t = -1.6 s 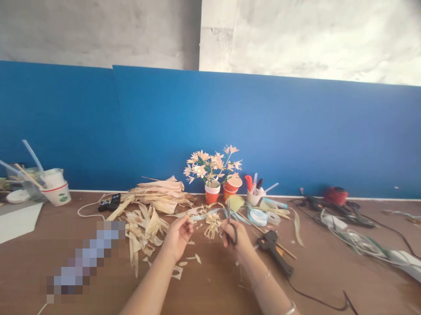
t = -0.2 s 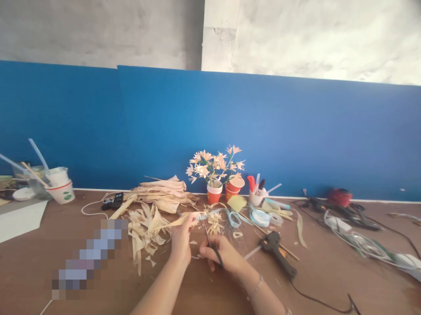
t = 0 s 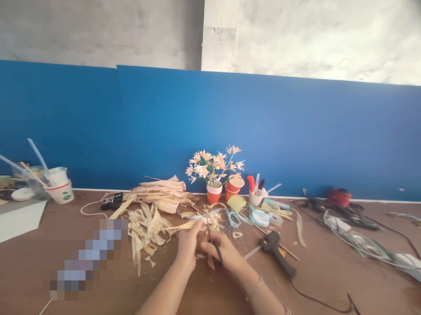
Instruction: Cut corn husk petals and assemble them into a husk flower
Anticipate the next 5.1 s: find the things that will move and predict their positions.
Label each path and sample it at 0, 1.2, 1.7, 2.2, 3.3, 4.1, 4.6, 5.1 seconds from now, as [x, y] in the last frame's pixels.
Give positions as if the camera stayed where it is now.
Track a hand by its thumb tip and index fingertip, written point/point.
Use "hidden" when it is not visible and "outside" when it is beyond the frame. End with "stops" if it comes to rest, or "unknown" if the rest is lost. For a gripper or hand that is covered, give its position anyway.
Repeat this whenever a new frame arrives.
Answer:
black-handled scissors: [212, 242] [217, 238] [217, 235] [218, 233] [212, 242] [211, 243] stops
tapered corn husk strip: [184, 226] [198, 222] [196, 221] [203, 219] [194, 214] stops
left hand: [203, 219]/[203, 221] [213, 231]/[212, 236] [211, 233]/[209, 236] [211, 231]/[213, 231] [203, 218]/[200, 226] [202, 219]/[201, 228] [202, 220]/[201, 226] [202, 222]/[199, 229]
right hand: [199, 244]/[205, 249] [205, 237]/[212, 242] [205, 237]/[210, 241] [207, 234]/[210, 239] [199, 241]/[202, 250] [198, 244]/[207, 249] [198, 248]/[207, 253] [198, 250]/[206, 256]

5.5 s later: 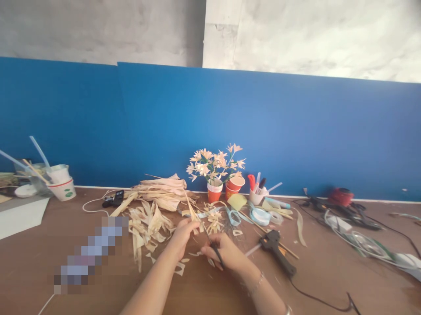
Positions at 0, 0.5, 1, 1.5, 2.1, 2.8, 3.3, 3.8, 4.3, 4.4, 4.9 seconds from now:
left hand: [201, 223]/[202, 224] [201, 225]/[199, 229] [202, 231]/[201, 231] [200, 235]/[199, 234] [203, 231]/[201, 232] [205, 225]/[204, 227] [205, 225]/[204, 227] [205, 224]/[204, 227] [206, 224]/[205, 226] [206, 224]/[205, 226] [201, 216]/[200, 221]
right hand: [200, 250]/[206, 255] [201, 251]/[208, 259] [201, 253]/[209, 259] [205, 259]/[210, 263] [207, 255]/[212, 260] [204, 255]/[208, 257] stops

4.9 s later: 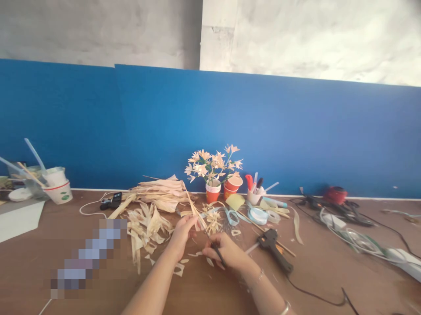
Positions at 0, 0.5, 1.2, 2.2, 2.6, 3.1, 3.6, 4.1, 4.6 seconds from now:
black-handled scissors: [213, 245] [211, 248] [213, 245] [211, 244] [210, 243] [214, 247] [223, 232] [221, 235] [215, 244]
tapered corn husk strip: [196, 214] [188, 217] [190, 218] [191, 218] [191, 217] [180, 217] [185, 211] [164, 213] [186, 226]
left hand: [200, 217]/[199, 221] [195, 214]/[192, 221] [200, 217]/[197, 221] [203, 223]/[200, 220] [204, 221]/[200, 220] [192, 216]/[190, 217] [193, 215]/[188, 213] [173, 217]/[172, 215] [180, 240]/[185, 238]
right hand: [202, 253]/[208, 256] [201, 254]/[206, 258] [201, 250]/[207, 253] [199, 247]/[205, 249] [199, 247]/[206, 249] [208, 258]/[210, 262] [215, 236]/[217, 241] [214, 238]/[215, 238] [219, 254]/[212, 250]

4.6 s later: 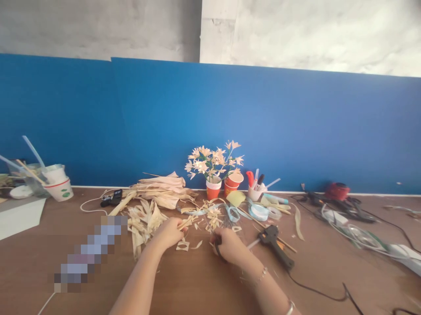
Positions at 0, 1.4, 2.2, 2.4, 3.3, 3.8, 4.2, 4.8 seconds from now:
black-handled scissors: [216, 241] [216, 232] [216, 227] [217, 228] [216, 232] [217, 228] stops
tapered corn husk strip: [186, 222] [189, 223] [193, 220] [195, 225] [180, 208] [203, 219] [205, 218] [163, 207]
left hand: [180, 236]/[186, 234] [180, 239]/[182, 237] [190, 231]/[194, 229] [190, 234]/[196, 232] [186, 211]/[188, 219] [212, 227]/[209, 223] [209, 225]/[205, 230] [175, 202]/[167, 205]
right hand: [220, 250]/[213, 246] [213, 238]/[210, 235] [214, 234]/[211, 232] [214, 233]/[211, 231] [206, 236]/[204, 226] [203, 226]/[208, 229] [209, 224]/[212, 232] [211, 222]/[210, 216]

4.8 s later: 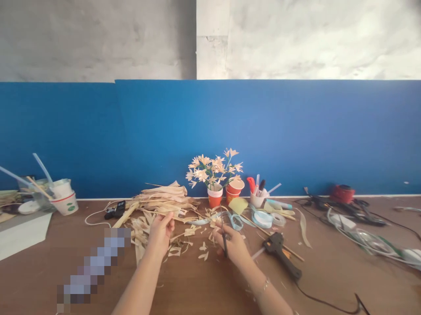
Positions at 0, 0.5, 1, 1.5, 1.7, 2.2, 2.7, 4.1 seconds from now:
black-handled scissors: [224, 236] [223, 235] [218, 238] [220, 237] [221, 237] [225, 234] [224, 235] [213, 243]
tapered corn husk strip: [166, 217] [186, 222] [200, 227] [208, 225] [208, 225] [212, 226] [205, 226] [195, 218]
left hand: [177, 212]/[170, 215] [192, 220]/[188, 219] [207, 231]/[202, 225] [211, 231]/[206, 240] [213, 234]/[207, 244] [208, 233]/[207, 239] [215, 235]/[209, 244] [200, 224]/[195, 232]
right hand: [214, 231]/[213, 224] [211, 232]/[212, 227] [204, 245]/[207, 230] [208, 240]/[207, 230] [207, 239]/[208, 231] [212, 236]/[212, 228] [211, 236]/[211, 228] [203, 246]/[202, 245]

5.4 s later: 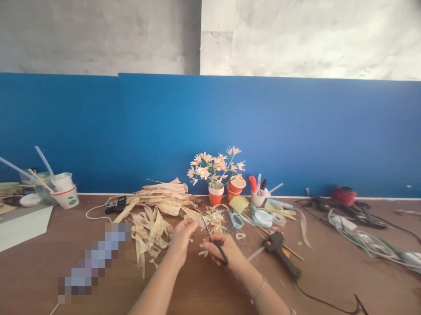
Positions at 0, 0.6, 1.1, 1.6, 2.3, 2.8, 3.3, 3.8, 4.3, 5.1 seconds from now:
left hand: [200, 221]/[196, 228] [199, 223]/[194, 229] [199, 225]/[196, 230] [199, 226]/[196, 231] [205, 229]/[201, 232] [202, 228]/[200, 233] [200, 230]/[196, 236] [201, 231]/[197, 238] [200, 231]/[197, 237] [198, 228]/[197, 233]
right hand: [202, 243]/[205, 251] [202, 249]/[207, 254] [202, 252]/[206, 256] [202, 252]/[206, 257] [202, 251]/[206, 255] [204, 250]/[209, 255] [206, 254]/[210, 259] [207, 256]/[211, 260] [208, 253]/[211, 257] [202, 256]/[206, 253]

